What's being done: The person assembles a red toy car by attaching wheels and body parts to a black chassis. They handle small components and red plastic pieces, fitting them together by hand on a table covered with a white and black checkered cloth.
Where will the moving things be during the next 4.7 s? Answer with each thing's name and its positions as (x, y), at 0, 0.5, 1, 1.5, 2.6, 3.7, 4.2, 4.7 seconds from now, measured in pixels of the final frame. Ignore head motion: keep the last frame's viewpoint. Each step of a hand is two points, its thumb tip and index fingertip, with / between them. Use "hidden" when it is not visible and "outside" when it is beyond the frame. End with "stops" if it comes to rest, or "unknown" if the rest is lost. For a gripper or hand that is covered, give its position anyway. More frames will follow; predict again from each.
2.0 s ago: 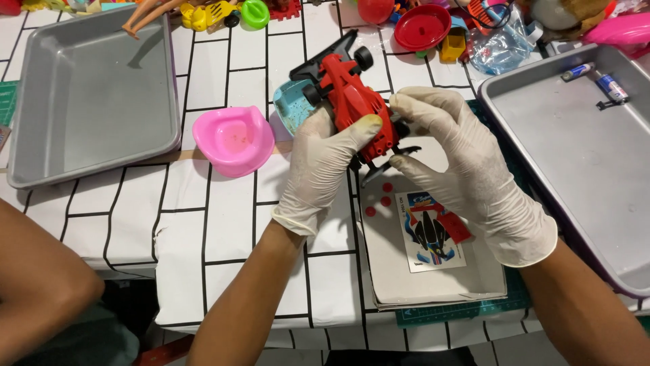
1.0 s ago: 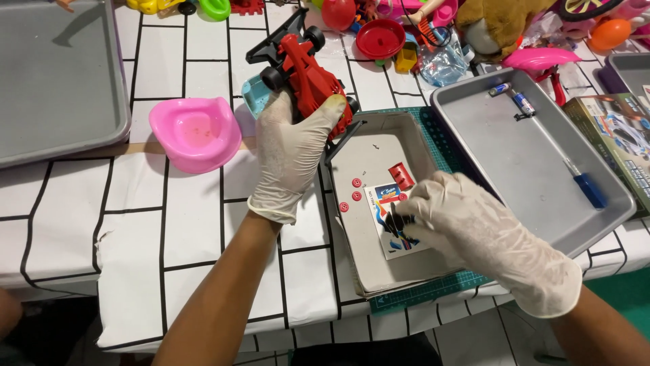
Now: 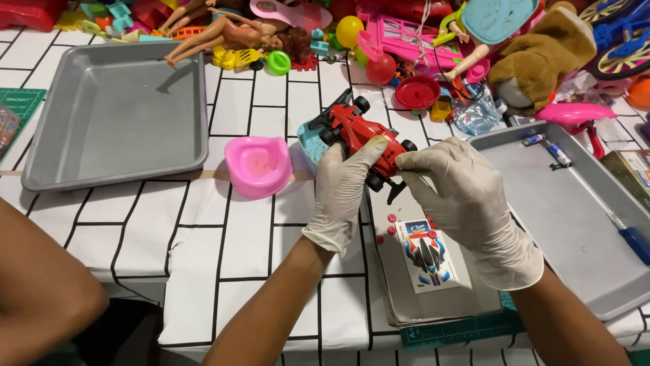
red and black toy car: (361, 139) (359, 135) (365, 137) (361, 137) (354, 134) (359, 131) (385, 150) (392, 154)
red plastic spoiler: hidden hidden hidden hidden (432, 211) (428, 160) (433, 168) (428, 174)
left hand: (382, 137)/(380, 139) (384, 135)/(367, 132) (394, 136)/(372, 129) (388, 136)/(365, 127) (379, 138)/(357, 125) (383, 139)/(372, 120) (416, 164)/(392, 137) (419, 167)/(396, 142)
right hand: (405, 165)/(405, 161) (402, 161)/(401, 155) (407, 161)/(409, 164) (402, 168)/(413, 159) (430, 225)/(433, 199) (452, 166)/(434, 145) (438, 165)/(441, 146) (430, 171)/(433, 156)

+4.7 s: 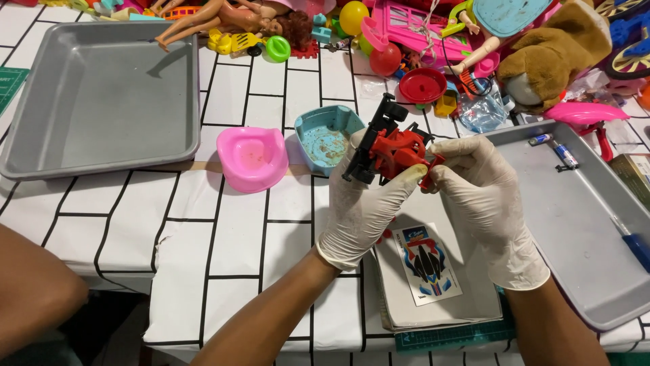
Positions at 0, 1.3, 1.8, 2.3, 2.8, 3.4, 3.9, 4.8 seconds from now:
red and black toy car: (394, 150) (402, 158) (390, 145) (386, 148) (350, 127) (363, 135) (361, 134) (358, 132)
red plastic spoiler: (432, 173) (427, 177) (425, 165) (418, 169) (380, 160) (389, 176) (388, 175) (384, 173)
small red roller wheel: (391, 216) (391, 216) (391, 216) (391, 216) (391, 216) (401, 195) (412, 174) (411, 171)
left hand: (423, 166)/(399, 138) (425, 173)/(402, 139) (420, 164)/(401, 141) (424, 157)/(396, 134) (377, 139)/(354, 123) (393, 146)/(367, 124) (385, 145)/(359, 125) (380, 140)/(358, 122)
right hand: (434, 170)/(437, 154) (427, 172)/(435, 165) (420, 173)/(431, 147) (408, 178)/(419, 158) (422, 196)/(418, 183) (390, 221)/(384, 214) (415, 181)/(418, 172) (429, 169)/(433, 153)

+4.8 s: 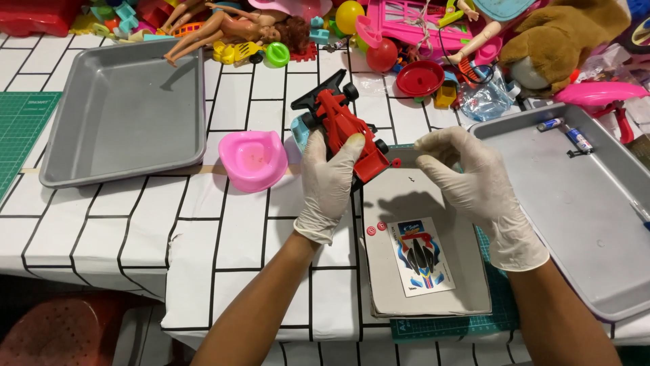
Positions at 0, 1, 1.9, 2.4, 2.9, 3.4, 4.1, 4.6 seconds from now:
red and black toy car: (343, 128) (340, 131) (343, 135) (344, 131) (343, 131) (349, 135) (323, 125) (331, 127)
red plastic spoiler: (371, 166) (380, 151) (388, 147) (389, 146) (387, 146) (393, 149) (368, 137) (366, 154)
small red roller wheel: (397, 163) (396, 139) (396, 132) (397, 129) (396, 128) (398, 129) (379, 122) (391, 148)
small red roller wheel: (382, 226) (394, 188) (388, 185) (387, 184) (386, 183) (389, 185) (370, 175) (356, 191)
small red roller wheel: (371, 231) (371, 231) (371, 231) (371, 231) (371, 231) (371, 231) (371, 231) (397, 200)
left hand: (363, 134)/(344, 119) (361, 124)/(334, 108) (371, 127)/(346, 117) (369, 130)/(343, 121) (366, 127)/(344, 117) (367, 135)/(349, 123) (344, 125)/(340, 122) (344, 128)/(341, 121)
right hand: (415, 160)/(417, 144) (395, 193)/(393, 184) (391, 185)/(384, 172) (388, 187)/(384, 172) (388, 186)/(382, 175) (391, 189)/(393, 180) (403, 192)/(399, 185) (389, 232)/(384, 232)

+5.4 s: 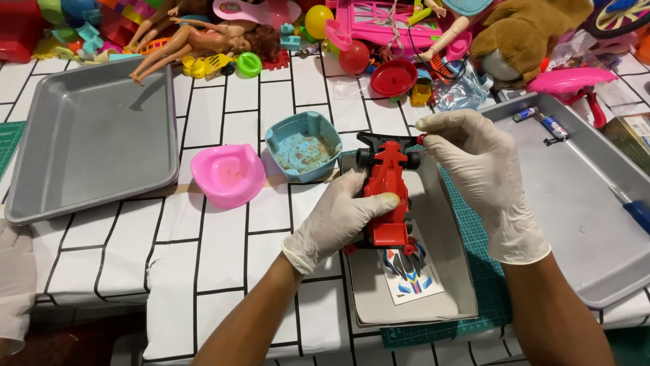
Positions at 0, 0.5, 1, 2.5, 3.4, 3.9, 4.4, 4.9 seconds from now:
red and black toy car: (386, 188) (385, 189) (383, 188) (397, 215) (399, 219) (401, 219) (402, 216) (394, 199)
red plastic spoiler: (389, 235) (390, 235) (386, 231) (389, 253) (387, 258) (388, 260) (390, 259) (390, 238)
small red roller wheel: (408, 250) (407, 252) (408, 251) (398, 287) (393, 289) (393, 290) (396, 290) (410, 266)
small red roller wheel: (421, 139) (417, 142) (416, 142) hidden hidden hidden hidden (434, 162)
small red roller wheel: hidden hidden hidden (391, 156) (395, 162) (398, 164) (398, 163) (377, 146)
left hand: (396, 198)/(392, 201) (412, 204)/(407, 187) (405, 200)/(400, 181) (409, 232)/(400, 164) (409, 234)/(400, 164) (406, 232)/(411, 166) (404, 228)/(412, 162) (403, 207)/(371, 146)
right hand: (423, 140)/(425, 124) (415, 140)/(418, 130) (412, 142)/(420, 119) (395, 149)/(390, 138) (401, 158)/(391, 149) (406, 161)/(396, 157) (406, 163)/(392, 157) (470, 157)/(467, 122)

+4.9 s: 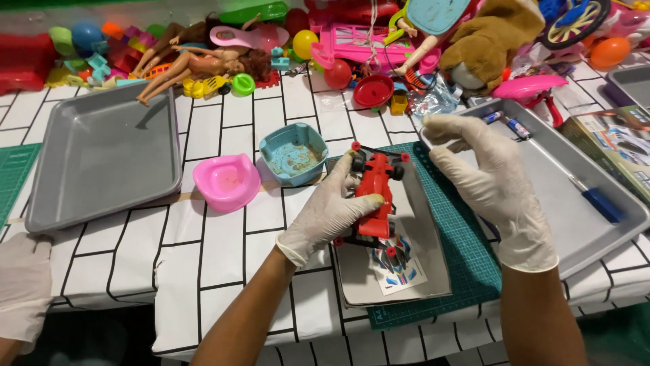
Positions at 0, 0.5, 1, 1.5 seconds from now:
red and black toy car: (374, 193) (386, 219) (392, 227) (387, 231)
red plastic spoiler: (373, 228) (391, 244) (395, 246) (388, 249)
small red roller wheel: (391, 251) (411, 270) stops
small red roller wheel: (337, 242) (362, 264) hidden hidden
small red roller wheel: (404, 158) (408, 185) (413, 198) (405, 200)
small red roller wheel: (355, 146) (364, 176) (371, 189) hidden
left hand: (380, 198)/(353, 149) (417, 235)/(361, 181) (411, 231)/(379, 214) (395, 229)/(367, 216)
right hand: (432, 151)/(427, 122) (441, 242)/(436, 217) (446, 253)/(444, 232) (450, 254)/(446, 238)

